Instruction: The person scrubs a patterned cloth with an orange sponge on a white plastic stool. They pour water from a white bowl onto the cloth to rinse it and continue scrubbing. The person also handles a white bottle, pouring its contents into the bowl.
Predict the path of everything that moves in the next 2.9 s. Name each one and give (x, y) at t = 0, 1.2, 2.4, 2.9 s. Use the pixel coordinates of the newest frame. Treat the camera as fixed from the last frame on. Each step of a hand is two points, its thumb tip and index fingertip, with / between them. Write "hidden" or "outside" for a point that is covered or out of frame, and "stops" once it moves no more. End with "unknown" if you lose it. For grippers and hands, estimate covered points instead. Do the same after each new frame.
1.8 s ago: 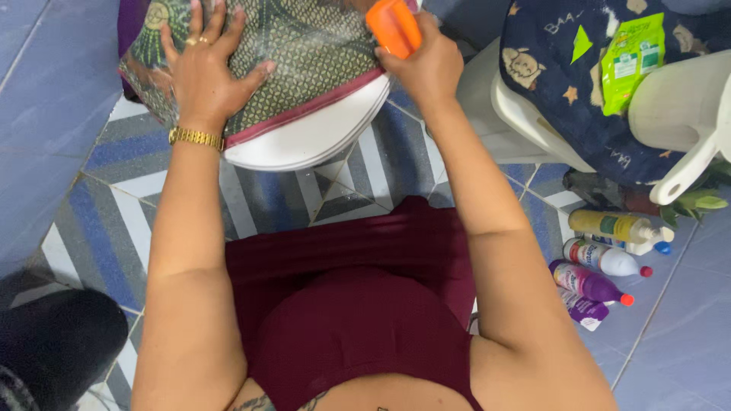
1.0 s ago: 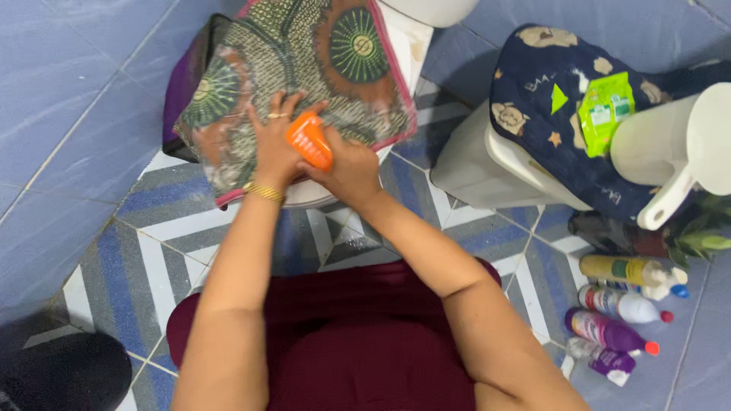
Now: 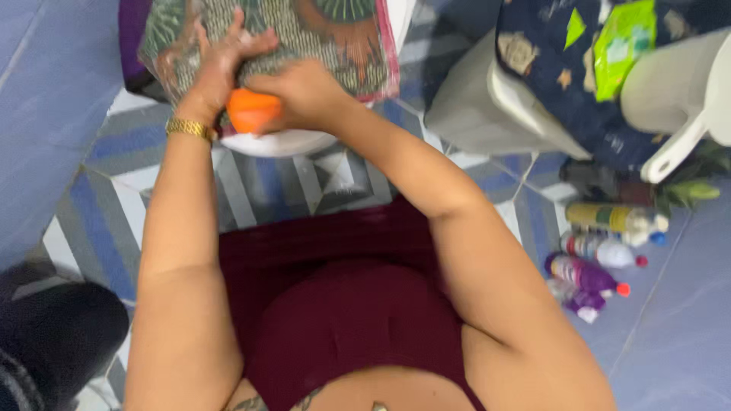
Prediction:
orange scrub brush: (254, 111) (386, 82) (390, 64) (404, 48)
green patterned cloth with pink trim: (272, 40) (283, 69) (283, 57) (274, 66)
left hand: (259, 45)/(284, 50) (289, 96)/(293, 69) (309, 57)/(289, 35) (348, 71)/(324, 11)
right hand: (279, 126)/(269, 93) (375, 107)/(389, 65) (379, 93)/(401, 58) (389, 63)/(411, 45)

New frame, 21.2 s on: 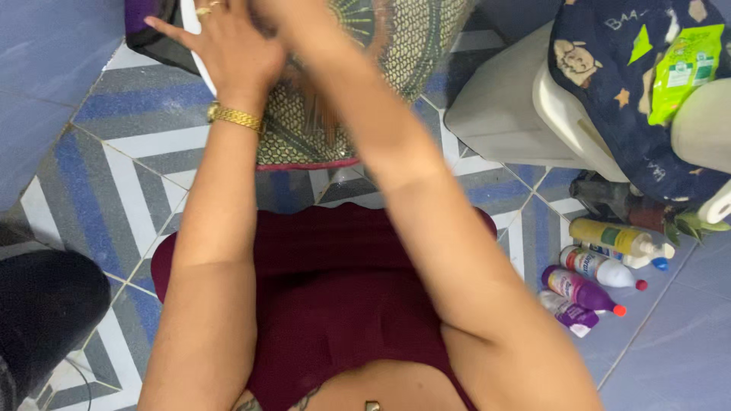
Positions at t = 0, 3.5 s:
green patterned cloth with pink trim: (354, 69) (334, 67)
left hand: (292, 11)/outside (280, 38)/(270, 6)

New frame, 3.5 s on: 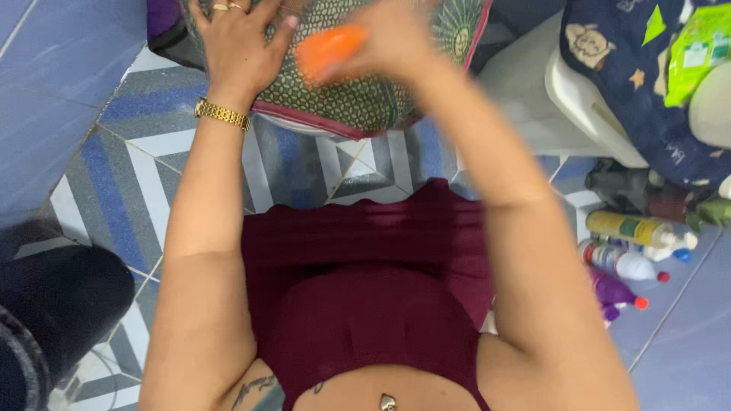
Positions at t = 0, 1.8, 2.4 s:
orange scrub brush: (329, 53) (303, 29) outside
green patterned cloth with pink trim: (343, 57) (348, 28) (340, 53)
left hand: (291, 31)/(281, 1) (297, 42)/outside (279, 14)/outside
right hand: (340, 74)/(349, 37) (317, 15)/outside (377, 21)/outside

